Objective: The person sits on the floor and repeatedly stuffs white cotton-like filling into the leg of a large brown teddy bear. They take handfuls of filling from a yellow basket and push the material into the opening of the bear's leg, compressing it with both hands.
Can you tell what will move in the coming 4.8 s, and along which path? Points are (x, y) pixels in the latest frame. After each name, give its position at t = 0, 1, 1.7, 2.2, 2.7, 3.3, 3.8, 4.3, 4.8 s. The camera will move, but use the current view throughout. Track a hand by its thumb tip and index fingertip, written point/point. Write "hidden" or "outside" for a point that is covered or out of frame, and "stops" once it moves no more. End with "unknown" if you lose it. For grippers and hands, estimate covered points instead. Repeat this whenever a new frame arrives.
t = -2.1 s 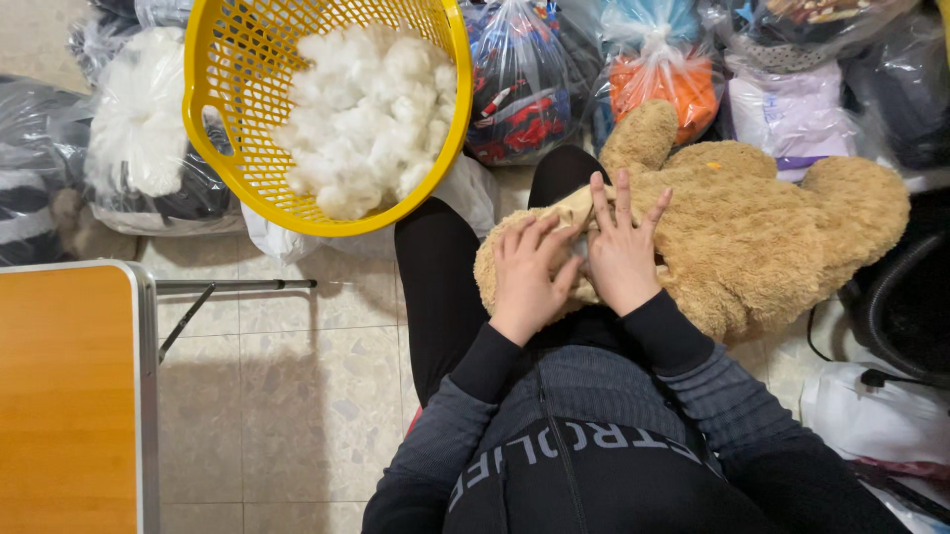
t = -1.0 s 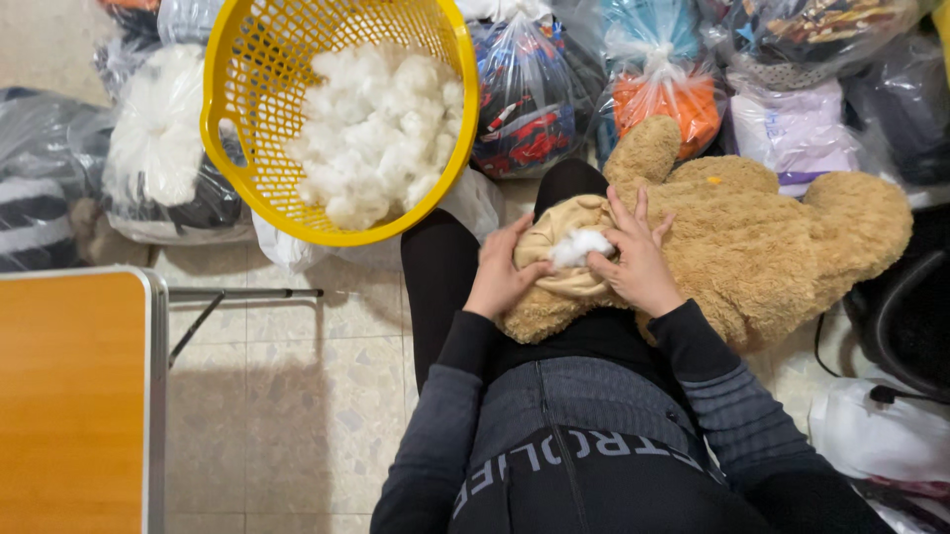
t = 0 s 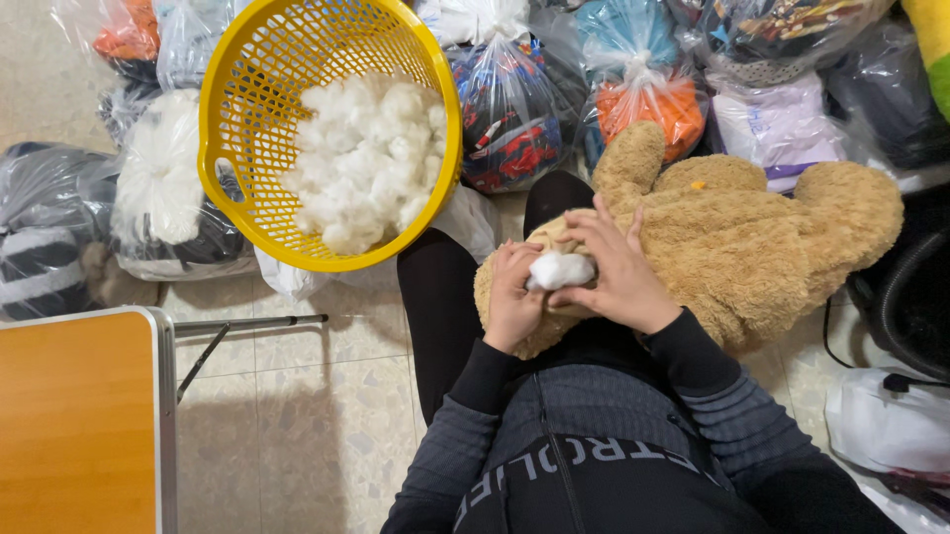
clump of white stuffing: (560, 270) (516, 261) (396, 193) hidden hidden hidden hidden hidden hidden
clump of white stuffing: hidden hidden (570, 262) (570, 262) (569, 262) (573, 265) (555, 261) (540, 263) (429, 213)
left hand: (552, 280)/(553, 263) (505, 265)/(499, 244) (398, 201)/(400, 192) (397, 170)/(384, 152) (537, 263)/(529, 240) (554, 264)/(553, 258) (532, 257)/(534, 252) (517, 250)/(516, 251) (396, 207)/(414, 211)
right hand: (553, 304)/(563, 244) (549, 294)/(545, 247) (560, 274)/(565, 248) (583, 270)/(574, 246) (591, 273)/(579, 243) (560, 290)/(571, 233) (549, 296)/(560, 238) (545, 296)/(555, 241) (550, 289)/(560, 240)

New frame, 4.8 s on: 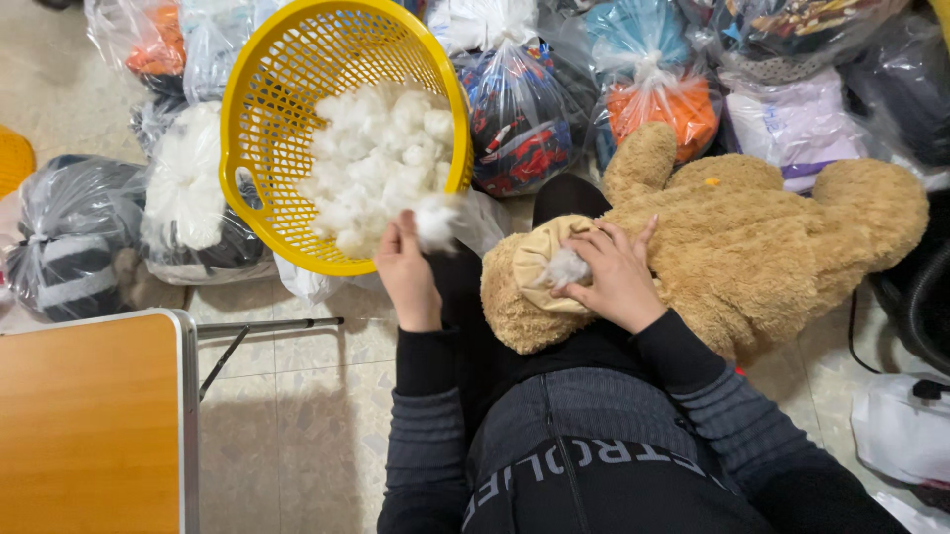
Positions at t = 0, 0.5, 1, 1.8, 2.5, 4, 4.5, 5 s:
clump of white stuffing: (566, 268) (566, 268) (574, 267) (552, 262) (534, 268) hidden hidden hidden
left hand: (405, 216)/(422, 219) (387, 203)/(373, 190) (570, 280)/(568, 254) (546, 271)/(558, 259) (533, 267)/(541, 255) (375, 205)/(333, 203) (510, 260)/(505, 252) (530, 286)/(528, 282)
right hand: (557, 294)/(565, 245) (578, 285)/(587, 258) (588, 269)/(588, 262) (563, 311)/(567, 243) (566, 307)/(564, 248) (577, 280)/(582, 263) (574, 279)/(580, 269) (575, 273)/(585, 271)

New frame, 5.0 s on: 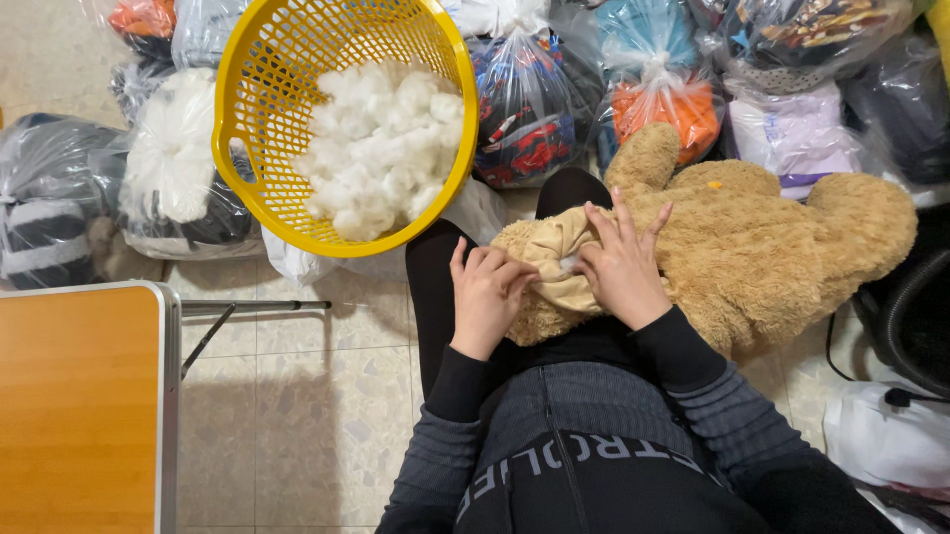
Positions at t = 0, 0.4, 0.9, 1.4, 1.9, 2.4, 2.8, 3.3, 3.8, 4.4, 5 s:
large brown teddy bear: (715, 257) (719, 257) (724, 255) (726, 256) (726, 253) (724, 253) (728, 254) stops
clump of white stuffing: hidden hidden hidden (580, 269) (587, 261) (597, 260) (603, 257) (608, 253) (589, 257) stops
left hand: (532, 276)/(530, 272) (569, 277)/(570, 251) (563, 292)/(559, 260) (574, 298)/(560, 262) (565, 293)/(547, 255) (574, 280)/(547, 264) (576, 276)/(566, 265) (571, 264)/(572, 265) (548, 258)/(548, 262) (578, 264)/(572, 226) (577, 285)/(564, 227)
right hand: (576, 266)/(587, 265) (575, 283)/(579, 262) (565, 281)/(568, 268) (582, 283)/(591, 264) (585, 272)/(599, 254) (594, 272)/(603, 260) (605, 264)/(610, 254) (615, 257)/(611, 245) (598, 262)/(591, 236) (611, 265)/(600, 251) (618, 255)/(609, 246)

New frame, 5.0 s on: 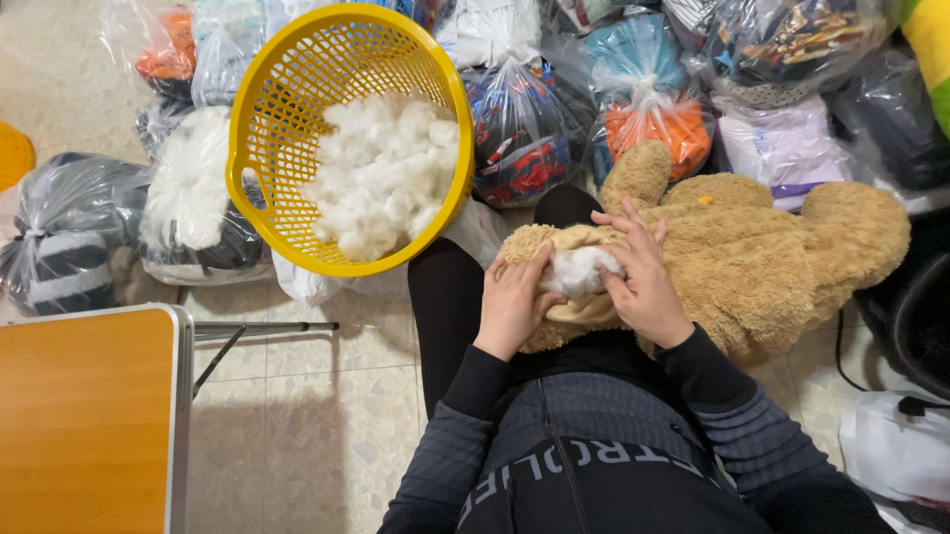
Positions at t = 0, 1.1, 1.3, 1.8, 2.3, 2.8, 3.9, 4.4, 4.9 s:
clump of white stuffing: (577, 271) (571, 267) (561, 258) (367, 174) hidden hidden hidden hidden hidden
clump of white stuffing: hidden hidden hidden (584, 273) (578, 274) (565, 282) (594, 262) (586, 263) (528, 241)
left hand: (565, 299)/(549, 244) (568, 294)/(538, 229) (543, 269)/(536, 254) (374, 204)/(343, 202) (543, 278)/(528, 259) (548, 288)/(537, 275) (518, 280)/(508, 276) (571, 293)/(559, 249) (519, 251)/(513, 241)
right hand: (600, 268)/(591, 260) (592, 268)/(577, 254) (569, 276)/(562, 246) (597, 266)/(593, 256) (565, 295)/(588, 273) (562, 294)/(569, 285) (626, 258)/(614, 259) (582, 276)/(588, 269) (594, 273)/(600, 252)

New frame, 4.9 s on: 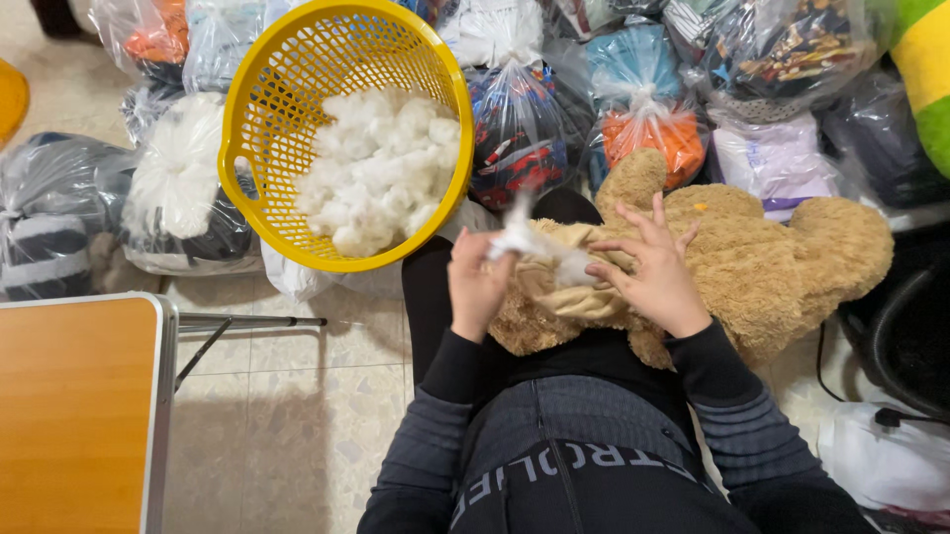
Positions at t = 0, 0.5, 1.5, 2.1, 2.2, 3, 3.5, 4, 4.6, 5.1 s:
clump of white stuffing: hidden (580, 269) (567, 281) (589, 275) (590, 274) (587, 279) (557, 262) (454, 219) (386, 175) hidden
left hand: (513, 250)/(507, 240) (379, 219)/(330, 225) (538, 280)/(544, 271) (539, 292)/(550, 268) (536, 291)/(547, 266) (559, 291)/(566, 266) (511, 268)/(523, 252) (429, 231)/(430, 223) (379, 192)/(384, 190) (390, 166)/(383, 153)
right hand: (587, 275)/(593, 254) (579, 290)/(594, 258) (578, 281)/(576, 283) (601, 276)/(591, 274) (601, 274)/(592, 273) (593, 277)/(581, 274) (561, 273)/(557, 252) (478, 217)/(473, 206) (423, 230)/(432, 215) (440, 143)/(441, 132)

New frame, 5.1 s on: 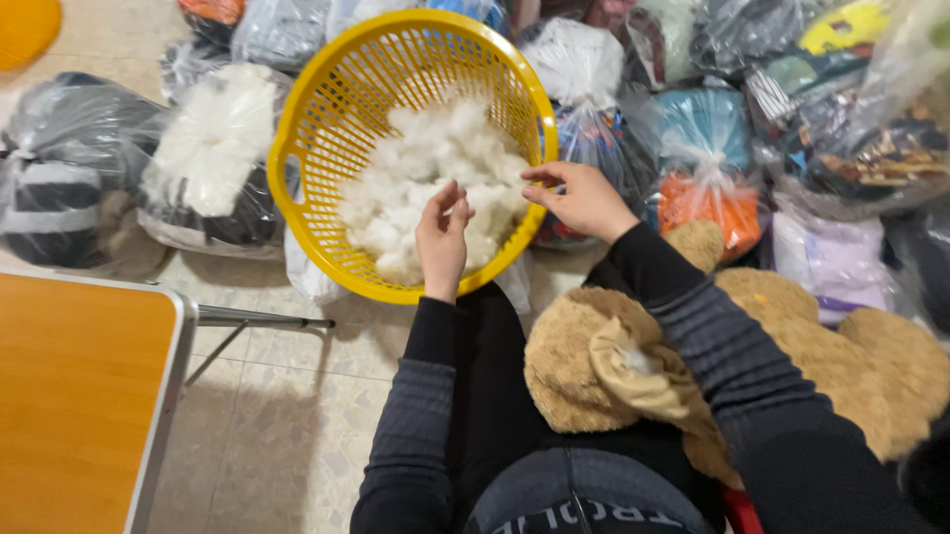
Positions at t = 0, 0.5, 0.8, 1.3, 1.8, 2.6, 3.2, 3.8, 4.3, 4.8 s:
large brown teddy bear: (750, 363) (750, 363) (762, 381) (764, 385) (761, 383) (766, 393) (797, 416) (783, 400) (776, 393) (783, 406)
clump of white stuffing: (638, 360) (638, 360) (626, 373) (632, 375) (612, 379) (675, 367) (669, 359) (474, 229) hidden hidden
left hand: (461, 202)/(454, 183) (583, 339)/(580, 333) (619, 375)/(605, 369) (595, 375)/(586, 367) (611, 394)/(609, 388) (585, 379)/(574, 379) (669, 390)/(670, 352) (482, 242)/(465, 229) (539, 308)/(539, 292) (627, 401)/(605, 339)
right hand: (526, 194)/(527, 179) (669, 343)/(675, 341) (629, 385)/(649, 378) (669, 381)/(676, 387) (619, 378)/(624, 372) (731, 382)/(710, 367) (681, 385)/(678, 373) (623, 391)/(632, 372) (614, 385)/(625, 383) (621, 392)/(632, 377)

